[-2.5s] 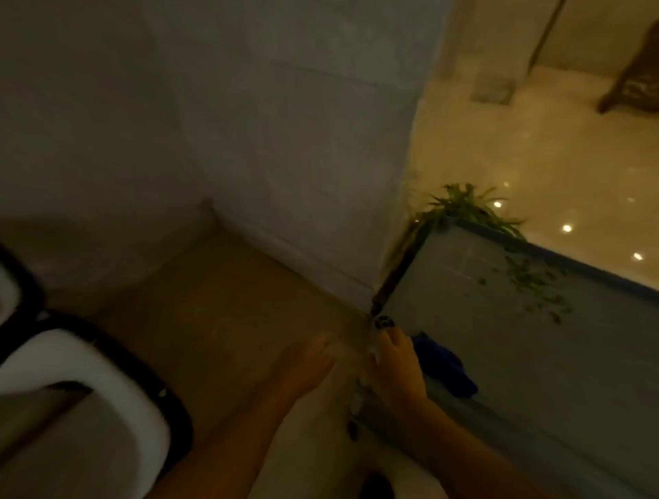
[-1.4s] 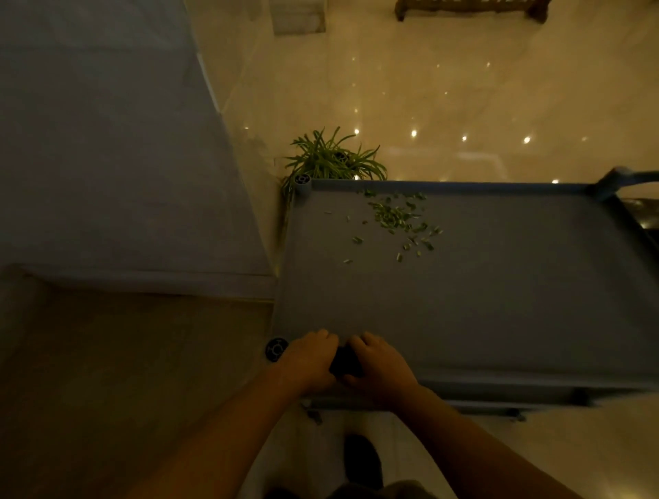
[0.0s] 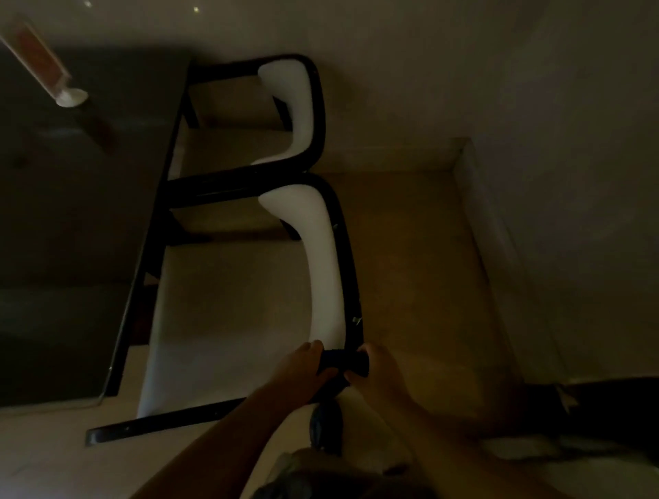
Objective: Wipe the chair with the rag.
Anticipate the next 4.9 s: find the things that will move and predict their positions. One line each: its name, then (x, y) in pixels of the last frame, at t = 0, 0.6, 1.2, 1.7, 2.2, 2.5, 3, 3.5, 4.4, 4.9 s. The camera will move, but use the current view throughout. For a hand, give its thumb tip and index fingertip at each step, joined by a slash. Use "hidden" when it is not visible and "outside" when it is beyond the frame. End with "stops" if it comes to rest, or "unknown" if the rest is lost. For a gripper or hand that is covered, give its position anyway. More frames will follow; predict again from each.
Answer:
dark blue rag: (343, 363) (353, 316) (341, 197) (323, 158) (324, 172) (339, 215) (354, 323) (346, 368) (342, 210) (330, 181)
left hand: (333, 364)/(319, 359) (345, 320)/(338, 323) (331, 205)/(322, 210) (315, 160)/(304, 163) (314, 181)/(308, 188) (331, 223)/(325, 226) (344, 325)/(339, 331) (333, 369)/(329, 368) (330, 217)/(327, 222) (320, 190)/(317, 196)
right hand: (344, 368)/(353, 356) (358, 314)/(364, 314) (343, 201)/(348, 201) (324, 161)/(327, 160) (327, 176)/(329, 175) (344, 219)/(346, 222) (360, 322)/(360, 322) (356, 366)/(356, 361) (343, 211)/(346, 212) (331, 184)/(334, 184)

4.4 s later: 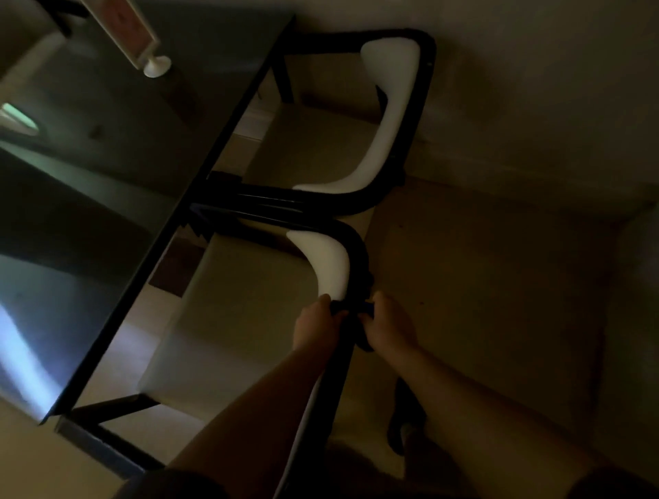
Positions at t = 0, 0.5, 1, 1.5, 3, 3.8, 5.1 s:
dark blue rag: (352, 314) (359, 263) (370, 193) (392, 158) (428, 41) (402, 136) (415, 110)
left hand: (341, 309)/(334, 315) (348, 260)/(341, 267) (362, 186)/(353, 190) (385, 152)/(373, 154) (422, 25)/(415, 30) (394, 127)/(386, 134) (406, 104)/(396, 109)
right hand: (360, 308)/(369, 306) (365, 259)/(373, 255) (377, 186)/(384, 184) (397, 152)/(406, 153) (436, 31)/(440, 36) (405, 136)/(411, 134) (420, 103)/(423, 104)

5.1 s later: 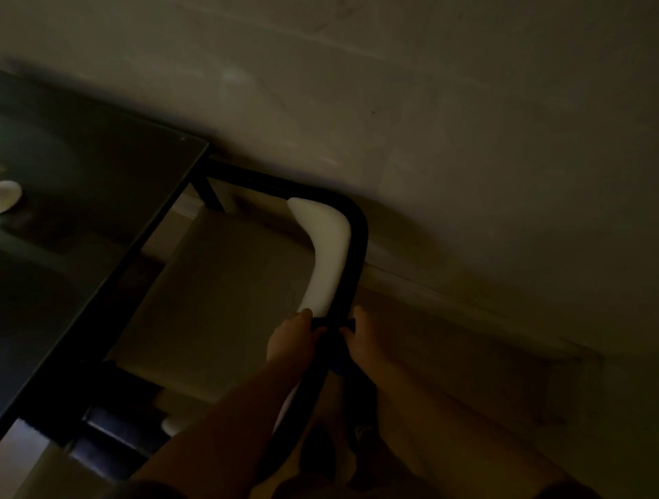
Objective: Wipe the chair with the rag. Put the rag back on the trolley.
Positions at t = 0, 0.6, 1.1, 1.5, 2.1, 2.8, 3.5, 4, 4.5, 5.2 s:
dark blue rag: (334, 332) (365, 236) (371, 232) (411, 282) outside outside hidden hidden hidden hidden
left hand: (323, 323)/(310, 330) (353, 223)/(345, 228) (360, 213)/(348, 215) (403, 268)/(389, 265) outside/(561, 459) outside unknown
right hand: (341, 324)/(346, 320) (368, 224)/(377, 224) (374, 218)/(383, 222) (420, 268)/(422, 269) outside outside unknown

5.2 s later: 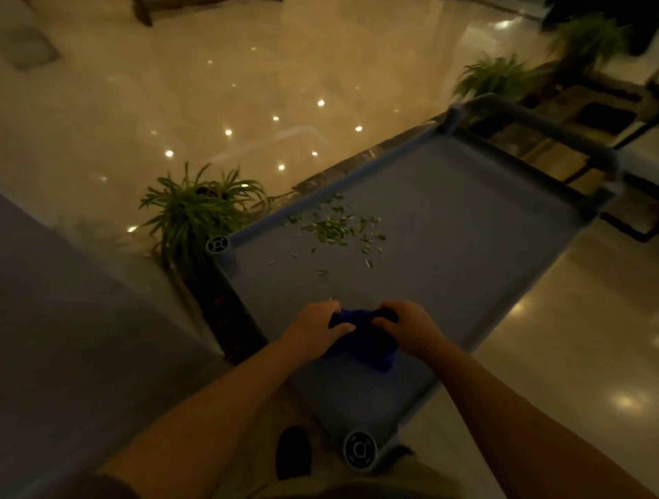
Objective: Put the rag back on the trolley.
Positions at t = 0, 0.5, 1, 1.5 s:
dark blue rag: (364, 335) (382, 362) (393, 387) (394, 410)
left hand: (351, 323)/(334, 324) (372, 360)/(365, 373) (379, 385)/(364, 392) (360, 433)/(345, 447)
right hand: (373, 318)/(378, 324) (383, 345)/(383, 344) (394, 371)/(399, 362) (384, 375)/(380, 368)

